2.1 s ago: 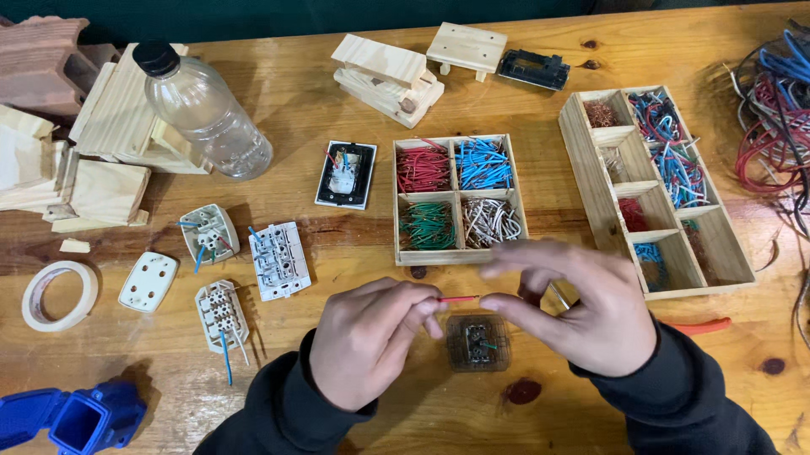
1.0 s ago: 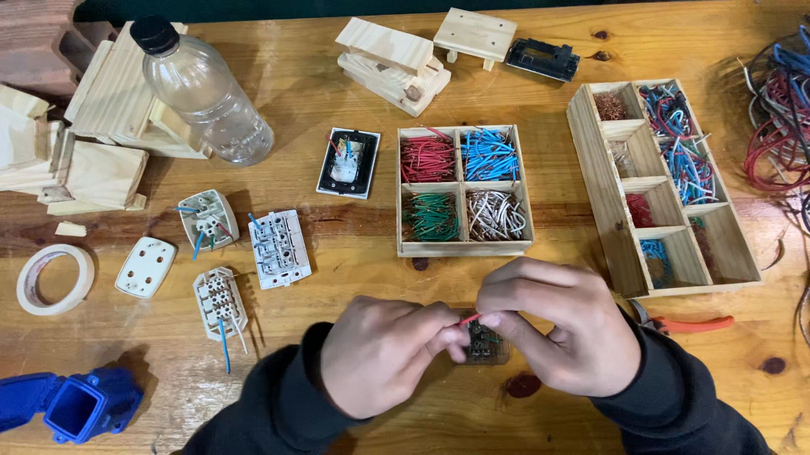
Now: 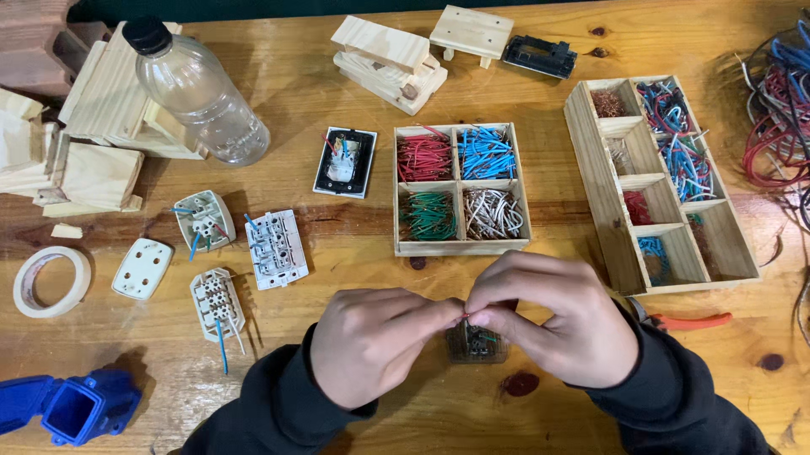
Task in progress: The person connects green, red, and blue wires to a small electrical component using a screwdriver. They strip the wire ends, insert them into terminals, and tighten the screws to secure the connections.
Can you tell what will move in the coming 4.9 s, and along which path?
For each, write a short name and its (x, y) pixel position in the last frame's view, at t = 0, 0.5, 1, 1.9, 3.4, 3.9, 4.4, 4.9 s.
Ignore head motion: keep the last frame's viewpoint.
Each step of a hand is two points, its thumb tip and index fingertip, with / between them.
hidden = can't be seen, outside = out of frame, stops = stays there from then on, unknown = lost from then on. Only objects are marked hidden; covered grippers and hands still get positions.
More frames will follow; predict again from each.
short red wire: (462, 312) (459, 305) (458, 304) (452, 297) (453, 301) (454, 301) (452, 296) (425, 266)
left hand: (439, 316)/(459, 311) (454, 316)/(458, 299) (454, 315)/(458, 298) (458, 316)/(453, 284) (458, 316)/(454, 287) (462, 318)/(454, 287) (455, 318)/(448, 285) (424, 274)/(432, 279)
right hand: (471, 316)/(470, 314) (472, 308)/(467, 295) (470, 305)/(475, 286) (460, 296)/(465, 287) (462, 296)/(469, 292) (464, 301)/(465, 291) (470, 297)/(464, 274) (480, 266)/(477, 255)

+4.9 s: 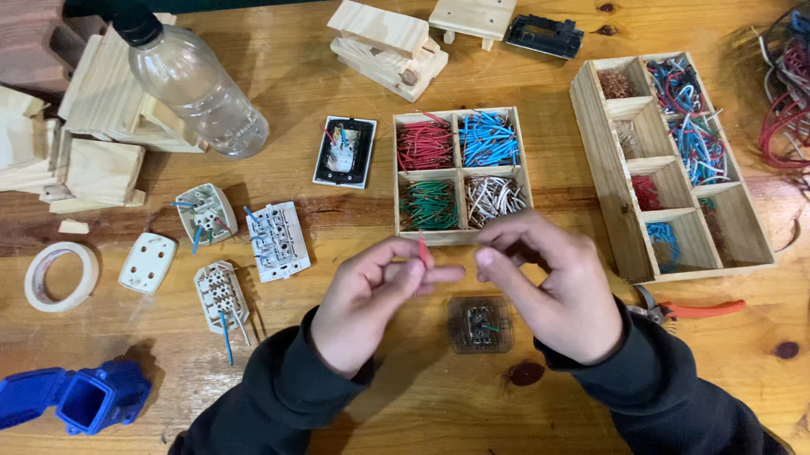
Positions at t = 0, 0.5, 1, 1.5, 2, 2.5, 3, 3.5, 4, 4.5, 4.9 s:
short red wire: (424, 257) (422, 259) (456, 275) (453, 289) (445, 302) (455, 300) (452, 300) (451, 302) (449, 296) (461, 293) (455, 281)
left hand: (422, 265)/(432, 270) (419, 259)/(427, 260) (450, 276)/(446, 272) (436, 297)/(445, 290) (437, 296)/(443, 323) (445, 307)/(443, 297) (427, 298)/(444, 292) (449, 294)/(433, 300) (445, 294)/(443, 283) (437, 294)/(450, 293) (436, 285)/(443, 277)
right hand: (479, 255)/(476, 244) (423, 303)/(422, 281) (460, 278)/(454, 281) (472, 291)/(457, 295) (473, 305)/(449, 278) (462, 303)/(461, 293) (456, 304)/(460, 315) (456, 306)/(451, 314) (459, 299)/(452, 300) (468, 298)/(468, 305) (468, 284)/(460, 272)

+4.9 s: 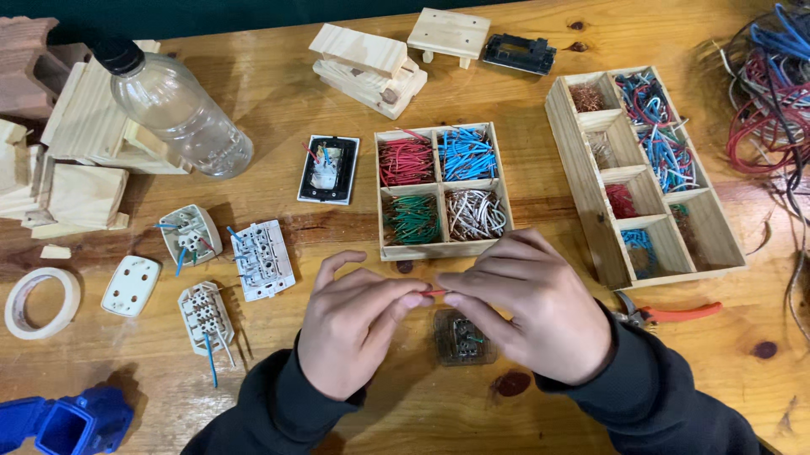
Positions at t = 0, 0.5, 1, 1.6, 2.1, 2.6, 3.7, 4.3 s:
short red wire: (434, 292) (436, 310) (441, 318) (442, 314) (436, 317) (430, 312) (478, 329) (465, 308)
left hand: (416, 297)/(423, 289) (422, 319)/(423, 306) (440, 328)/(437, 318) (436, 318)/(446, 328) (438, 331)/(430, 319) (423, 315)/(420, 309) (479, 381)/(469, 338) (460, 338)/(463, 335)
right hand: (446, 295)/(438, 284) (449, 308)/(453, 315) (453, 306)/(452, 314) (450, 308)/(453, 319) (447, 312)/(443, 314) (441, 305)/(450, 306) (463, 357)/(476, 337) (453, 329)/(458, 308)

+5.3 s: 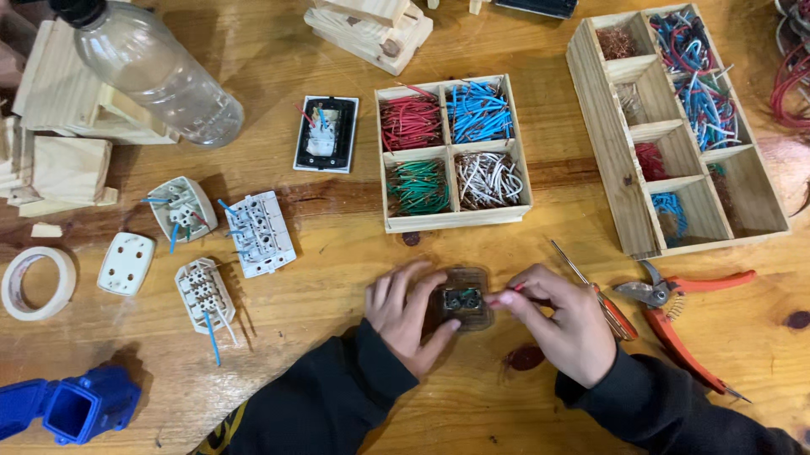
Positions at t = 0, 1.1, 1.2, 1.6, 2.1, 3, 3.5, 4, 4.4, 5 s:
short red wire: (511, 291) (506, 306) (512, 303) (507, 308) (503, 305) (517, 279) stops
dark translucent electrical socket with green wire: (462, 300) (461, 321) (461, 323) (464, 319) (466, 320) (462, 317) stops
orange-handled screwdriver: (595, 292) (595, 292) (595, 292) (595, 292) (595, 292) (595, 292) (605, 311) (537, 357) (541, 329) (537, 313)
left hand: (458, 320)/(445, 275) (444, 352)/(463, 287) (460, 348)/(458, 288) (463, 334)/(448, 299) (464, 330)/(454, 289) (458, 330)/(446, 299) (452, 322)/(458, 299) (444, 318)/(454, 296) (445, 317)/(464, 301) (443, 317)/(463, 305)
right hand: (502, 298)/(504, 301) (495, 315)/(505, 311) (500, 312)/(505, 307) (493, 318)/(495, 312) (487, 311)/(505, 315) (511, 286)/(534, 274) (614, 331)/(618, 316) (548, 357)/(553, 362) (554, 317)/(566, 344) (561, 326)/(535, 312)

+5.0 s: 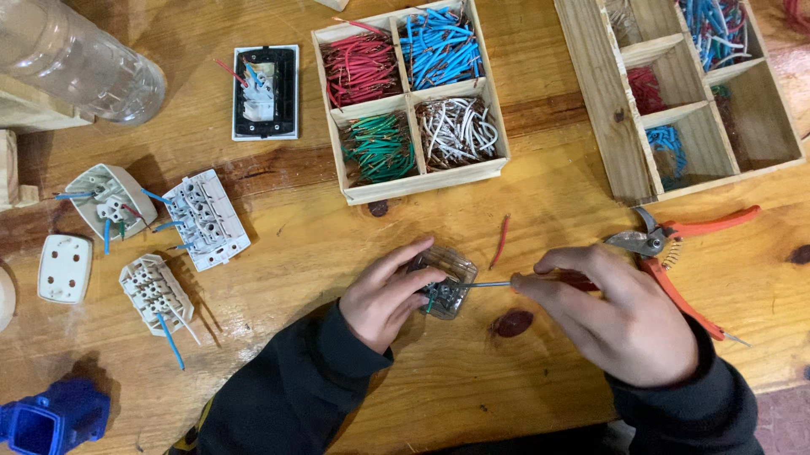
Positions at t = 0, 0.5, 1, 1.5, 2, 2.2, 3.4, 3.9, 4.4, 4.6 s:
short red wire: (500, 243) (500, 243) (500, 243) (500, 243) (477, 234) (467, 265) (466, 294) (469, 301) (472, 289) (475, 261)
orange-handled screwdriver: (521, 283) (522, 288) (526, 296) (570, 242) hidden hidden (565, 239) stops
left hand: (422, 290)/(442, 276) (420, 290)/(441, 275) (424, 290)/(442, 274) (427, 291)/(434, 255) (431, 289)/(431, 250) (428, 286)/(429, 248) (428, 304)/(423, 304) (426, 309)/(424, 310) (438, 314)/(409, 261) (436, 292)/(425, 254)
right hand: (549, 295)/(520, 281) (527, 299)/(531, 277) (511, 319)/(529, 306) (543, 242)/(581, 227) (491, 221)/(496, 230) (479, 256)/(482, 257) (458, 310)/(449, 293) (456, 300)/(489, 307) (455, 304)/(451, 293) (449, 269)/(450, 266)

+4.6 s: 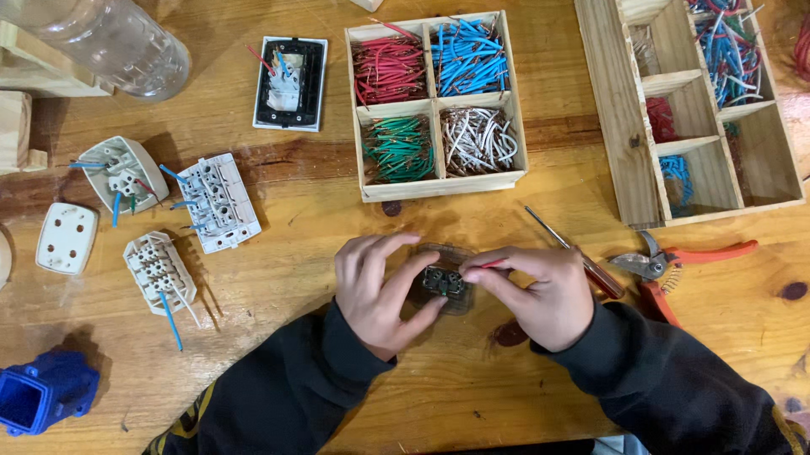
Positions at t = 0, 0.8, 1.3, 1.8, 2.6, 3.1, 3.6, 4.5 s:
short red wire: (487, 265) (473, 267) (472, 267) (471, 268) (487, 253) (510, 297) (493, 308) (488, 319)
left hand: (444, 293)/(438, 254) (442, 288)/(439, 262) (443, 289)/(439, 262) (445, 293)/(440, 266) (462, 315)/(440, 251) (466, 321)/(457, 313) (445, 315)/(442, 315) (441, 317)/(436, 313)
right hand: (462, 270)/(462, 268) (453, 267)/(453, 260) (456, 264)/(458, 262) (456, 265)/(464, 267) (467, 260)/(479, 273) (495, 306)/(493, 311) (469, 320)/(465, 308) (465, 328)/(482, 327)

